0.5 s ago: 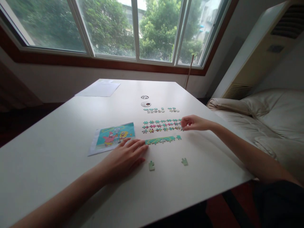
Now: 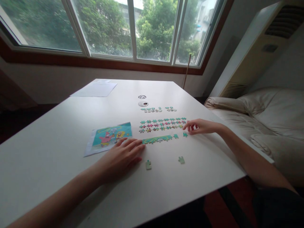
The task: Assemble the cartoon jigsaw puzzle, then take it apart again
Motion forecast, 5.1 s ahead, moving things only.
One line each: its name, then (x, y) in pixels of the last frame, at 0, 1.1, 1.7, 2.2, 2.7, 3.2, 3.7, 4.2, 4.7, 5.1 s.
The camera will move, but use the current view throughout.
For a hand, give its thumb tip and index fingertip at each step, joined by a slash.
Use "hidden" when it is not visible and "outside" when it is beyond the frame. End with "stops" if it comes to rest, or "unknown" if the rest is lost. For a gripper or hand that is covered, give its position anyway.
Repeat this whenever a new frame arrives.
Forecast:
teal puzzle piece: (185, 134) (177, 135) (175, 136) (183, 135) (187, 134) stops
right hand: (190, 134)/(184, 131) (179, 137)/(178, 134) (177, 139)/(176, 137) (185, 137)/(184, 135) (190, 136)/(190, 134) (190, 136)/(190, 133) (190, 136)/(189, 133) (172, 115)/(171, 115) (160, 110)/(158, 108) (160, 111)/(160, 108)

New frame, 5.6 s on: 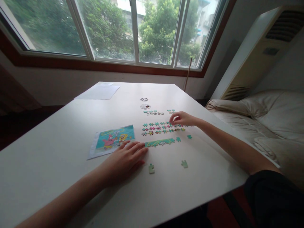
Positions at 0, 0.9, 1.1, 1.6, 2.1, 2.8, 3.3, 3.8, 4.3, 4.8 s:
teal corner puzzle piece: (171, 123) (185, 139) (185, 140) hidden hidden hidden hidden hidden hidden (179, 139)
right hand: (172, 124)/(171, 124) (189, 142)/(183, 139) (187, 142)/(185, 139) (185, 140)/(183, 137) (179, 142)/(178, 139) (179, 141)/(176, 139) (179, 141)/(178, 139) (179, 141)/(177, 139) (178, 141)/(176, 140) (183, 140)/(181, 137)

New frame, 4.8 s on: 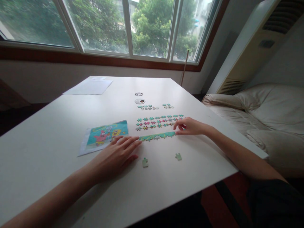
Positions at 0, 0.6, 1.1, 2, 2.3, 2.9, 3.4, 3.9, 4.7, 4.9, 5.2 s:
teal puzzle piece: (169, 104) (169, 104) (169, 104) (169, 104) (169, 104) (170, 103) (184, 116) (189, 128) (186, 129) stops
right hand: (177, 134)/(176, 131) (176, 132)/(173, 131) (187, 133)/(186, 130) (177, 112)/(175, 112) (170, 105)/(169, 104) (167, 105)/(170, 105) (185, 119)/(184, 119) (189, 129)/(188, 128) (188, 131)/(186, 129) stops

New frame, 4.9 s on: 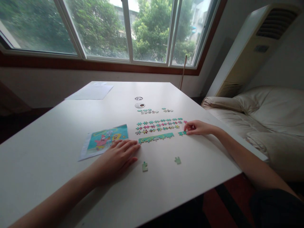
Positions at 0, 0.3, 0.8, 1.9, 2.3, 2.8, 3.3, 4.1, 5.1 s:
teal puzzle piece: (185, 133) (185, 132) (186, 131) (154, 158) (154, 158) (154, 159) (154, 157) (146, 154) (143, 156)
pale green corner puzzle piece: (145, 167) (145, 167) (145, 167) (155, 165) (155, 165) (155, 165) (155, 164) (148, 162) (144, 163)
teal puzzle piece: (164, 109) (164, 109) (164, 109) (164, 109) (164, 109) (164, 109) (164, 109) (164, 109) (179, 146)
left hand: (135, 157)/(141, 148) (135, 157)/(141, 148) (138, 172)/(144, 164) (147, 191)/(156, 174) (146, 191)/(157, 173) (146, 191)/(157, 175) (146, 190)/(156, 173) (145, 183)/(151, 165) (169, 193)/(174, 180)
right hand: (187, 134)/(184, 132) (187, 134)/(185, 133) (187, 134)/(188, 132) (155, 157)/(152, 156) (155, 157)/(150, 157) (154, 157)/(152, 158) (165, 124)/(163, 125) (165, 110)/(164, 109) (180, 145)/(177, 145)

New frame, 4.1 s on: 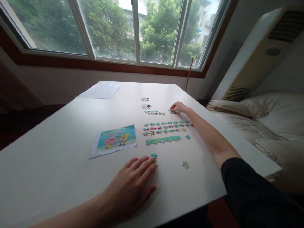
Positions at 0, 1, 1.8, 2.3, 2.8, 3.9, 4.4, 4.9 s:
teal puzzle piece: (188, 137) hidden hidden hidden hidden (187, 140) (183, 144) (180, 149)
teal puzzle piece: (170, 111) (187, 150) (186, 150) (181, 154) stops
pale green corner puzzle piece: (186, 165) (186, 165) (185, 162) (183, 161) (182, 160) (184, 161) stops
left hand: (153, 185)/(158, 167) (178, 197)/(183, 184) (188, 195)/(190, 182) unknown
right hand: (171, 111)/(171, 110) (188, 148)/(184, 148) (188, 155)/(187, 149) (183, 153)/(183, 151) (180, 154)/(180, 152) (191, 144)/(187, 143) (184, 145)/(184, 143) (181, 149)/(180, 148)

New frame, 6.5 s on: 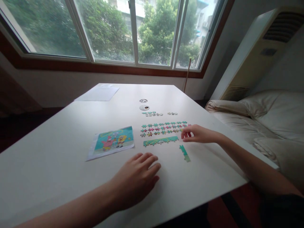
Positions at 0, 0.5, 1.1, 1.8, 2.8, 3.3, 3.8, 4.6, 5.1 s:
teal puzzle piece: (154, 112) (154, 112) (154, 112) (153, 116) (164, 157) stops
teal puzzle piece: (150, 113) (150, 113) (150, 113) (150, 113) (149, 112) (151, 112) (166, 144) (171, 155) (171, 155)
left hand: (156, 174)/(161, 170) (135, 170)/(143, 167) (135, 171)/(142, 169) (136, 172)/(143, 170) (138, 175)/(149, 165) stops
right hand: (183, 141)/(183, 141) (159, 112)/(159, 112) (154, 113)/(155, 112) (154, 118)/(154, 116) (150, 112)/(150, 111) (151, 114)/(153, 113) (168, 144)/(167, 143) (153, 113)/(152, 113) (143, 114)/(144, 113)

